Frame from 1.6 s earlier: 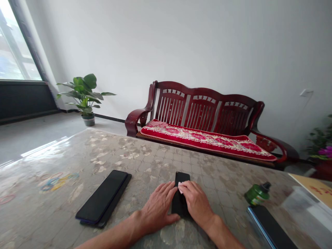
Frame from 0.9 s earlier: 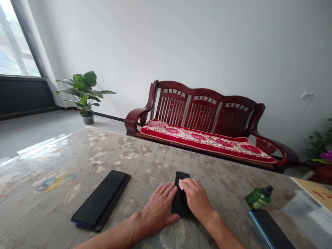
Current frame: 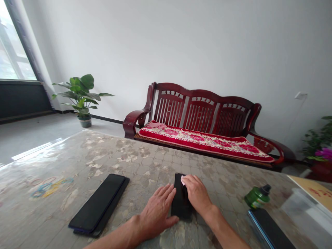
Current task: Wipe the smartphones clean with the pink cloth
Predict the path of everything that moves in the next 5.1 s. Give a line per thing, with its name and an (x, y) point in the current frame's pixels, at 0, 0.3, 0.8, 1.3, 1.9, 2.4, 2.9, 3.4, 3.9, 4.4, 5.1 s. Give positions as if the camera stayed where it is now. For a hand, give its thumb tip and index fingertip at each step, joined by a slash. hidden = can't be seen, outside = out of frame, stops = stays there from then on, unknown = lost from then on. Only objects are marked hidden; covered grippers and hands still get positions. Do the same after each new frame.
small pink cloth: (183, 179) (183, 187) (177, 184) (177, 188) (183, 188) (183, 186) (186, 191) (186, 195) (185, 186) (186, 187) (183, 191)
right hand: (187, 183)/(180, 181) (186, 191)/(178, 189) (180, 186)/(174, 186) (181, 190)/(174, 191) (188, 191)/(180, 190) (187, 188)/(179, 187) (190, 188)/(182, 186) (190, 195)/(184, 195) (189, 186)/(184, 186) (190, 191)/(182, 186) (186, 192)/(180, 194)

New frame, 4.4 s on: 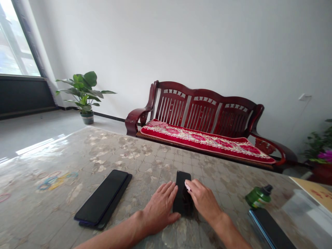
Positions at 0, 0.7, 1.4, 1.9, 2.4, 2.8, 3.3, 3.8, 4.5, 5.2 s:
small pink cloth: (187, 185) (185, 188) (183, 184) (180, 187) (183, 182) (185, 183) (185, 187) (185, 185) (183, 188) (184, 197)
left hand: (176, 215)/(180, 188) (177, 215)/(180, 189) (177, 216)/(179, 189) (176, 216)/(179, 188) (176, 215)/(179, 189) (176, 215)/(179, 188) (176, 215)/(180, 189) (176, 215)/(179, 188) (176, 215)/(179, 189) (176, 209)/(180, 189)
right hand: (192, 188)/(184, 183) (187, 190)/(182, 191) (186, 186)/(179, 186) (185, 190)/(177, 191) (186, 184)/(180, 186) (187, 185)/(182, 186) (186, 190)/(181, 191) (189, 188)/(181, 189) (189, 191)/(181, 194) (189, 201)/(181, 200)

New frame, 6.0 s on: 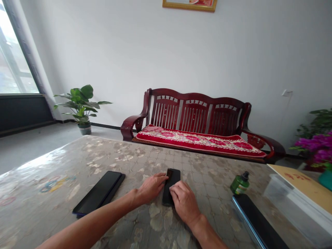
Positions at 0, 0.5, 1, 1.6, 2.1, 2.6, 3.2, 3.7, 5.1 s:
small pink cloth: (172, 190) (172, 189) (172, 189) (177, 186) (177, 187) (179, 185) (179, 182) (180, 182) (173, 181)
left hand: (161, 185)/(170, 180) (165, 180)/(181, 176) (166, 182)/(182, 179) (157, 189)/(165, 176) (155, 198)/(160, 180) (156, 198)/(159, 180) (159, 198)/(160, 180) (159, 197)/(160, 180) (164, 197)/(163, 180)
right hand: (173, 191)/(170, 194) (175, 187)/(171, 191) (175, 191)/(170, 191) (180, 186)/(175, 187) (181, 188)/(174, 189) (182, 186)/(176, 182) (181, 184)/(177, 178) (183, 184)/(179, 183) (175, 182)/(172, 182)

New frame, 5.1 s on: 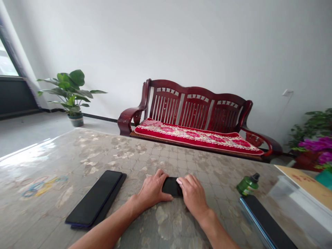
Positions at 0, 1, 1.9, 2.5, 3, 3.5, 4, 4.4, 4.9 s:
small pink cloth: (179, 181) (185, 183) (188, 184) (181, 188) (170, 188) (193, 189) (190, 185) (183, 183) (196, 171)
left hand: (170, 198)/(168, 179) (169, 196)/(168, 178) (168, 196)/(169, 178) (166, 197)/(169, 177) (166, 198)/(169, 178) (165, 198)/(169, 177) (165, 197)/(169, 178) (167, 196)/(170, 179) (170, 186)/(166, 185)
right hand: (182, 182)/(179, 182) (188, 183)/(184, 184) (190, 184)/(188, 187) (185, 188)/(179, 190) (173, 191)/(167, 191) (197, 188)/(191, 190) (195, 185)/(189, 187) (187, 183)/(182, 183) (199, 173)/(195, 170)

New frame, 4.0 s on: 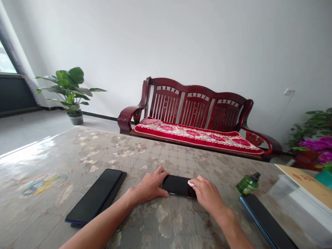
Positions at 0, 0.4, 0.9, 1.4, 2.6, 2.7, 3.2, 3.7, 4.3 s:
smartphone with black screen and silver back: (179, 186) (180, 185) (181, 181) (176, 178) (179, 177) (179, 178) (179, 178) (187, 176) (189, 170)
small pink cloth: (191, 183) (184, 181) (197, 170) (190, 173) (197, 169) (197, 169) (197, 168) (198, 169) (204, 165)
left hand: (166, 195)/(169, 176) (167, 194)/(170, 178) (171, 185)/(166, 184) (170, 181)/(165, 183) (167, 181)/(164, 183) (167, 180)/(164, 182) (167, 178)/(165, 181) (190, 178)/(186, 175) (190, 170)/(185, 173)
right hand: (196, 184)/(190, 185) (188, 182)/(182, 182) (200, 172)/(195, 169) (194, 176)/(188, 172) (202, 173)/(194, 169) (202, 172)/(195, 168) (201, 171)/(195, 169) (203, 171)/(196, 169) (207, 167)/(201, 163)

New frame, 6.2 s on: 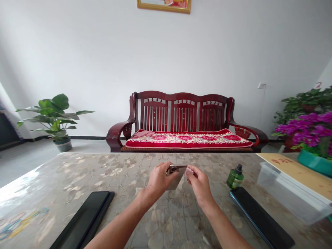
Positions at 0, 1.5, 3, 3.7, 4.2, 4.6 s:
smartphone with black screen and silver back: (175, 177) (165, 192) (167, 189) (164, 191) (169, 201) (171, 203)
small pink cloth: (189, 172) (167, 185) (187, 177) (177, 177) (175, 181) (174, 182)
left hand: (173, 172)/(172, 173) (157, 197)/(155, 203) (156, 195)/(155, 200) (156, 197)/(158, 184) (159, 224)/(170, 208) (164, 228)/(169, 203)
right hand: (186, 169)/(184, 168) (171, 190)/(164, 186) (187, 179)/(183, 175) (178, 178)/(176, 175) (177, 182)/(173, 179) (176, 183)/(172, 181)

